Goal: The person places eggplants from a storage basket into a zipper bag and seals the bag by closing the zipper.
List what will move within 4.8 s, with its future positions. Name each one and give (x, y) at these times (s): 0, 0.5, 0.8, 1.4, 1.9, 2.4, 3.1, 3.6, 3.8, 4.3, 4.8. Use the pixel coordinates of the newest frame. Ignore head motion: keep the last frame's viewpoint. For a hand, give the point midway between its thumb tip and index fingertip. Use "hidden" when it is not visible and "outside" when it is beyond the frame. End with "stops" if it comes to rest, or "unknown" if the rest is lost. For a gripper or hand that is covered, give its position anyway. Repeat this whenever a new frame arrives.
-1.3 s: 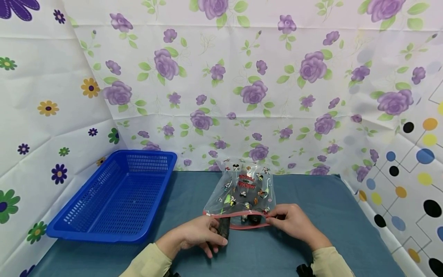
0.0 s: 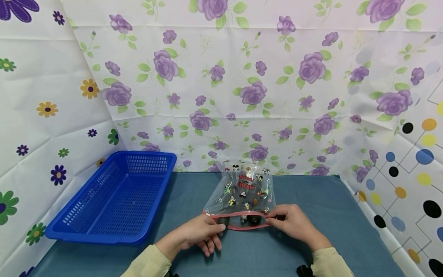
dark eggplant with green stem: (226, 210) (225, 208) (226, 206) (226, 206) (226, 205) (226, 205) (226, 205) (226, 204) (226, 204) (226, 200) (227, 198)
left hand: (222, 229) (222, 229) (222, 229) (222, 227) (221, 226) (212, 220) (214, 213) (215, 210) stops

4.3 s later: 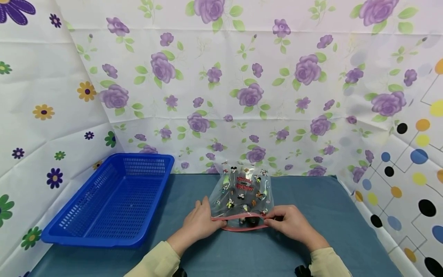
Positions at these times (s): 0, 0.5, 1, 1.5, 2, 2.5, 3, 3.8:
right hand: (261, 219) (261, 219) (262, 218) (263, 217) (254, 216) (237, 216) (218, 212) (211, 214)

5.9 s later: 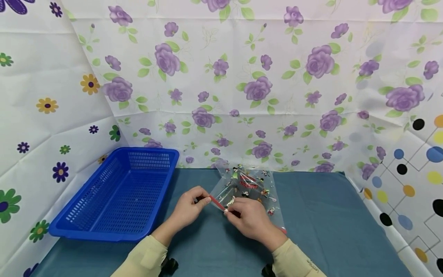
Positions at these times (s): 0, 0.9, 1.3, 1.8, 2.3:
left hand: (209, 197) (206, 193) (205, 191) (202, 190) (201, 188)
right hand: (224, 212) (226, 212) (228, 212) (232, 213) (235, 214)

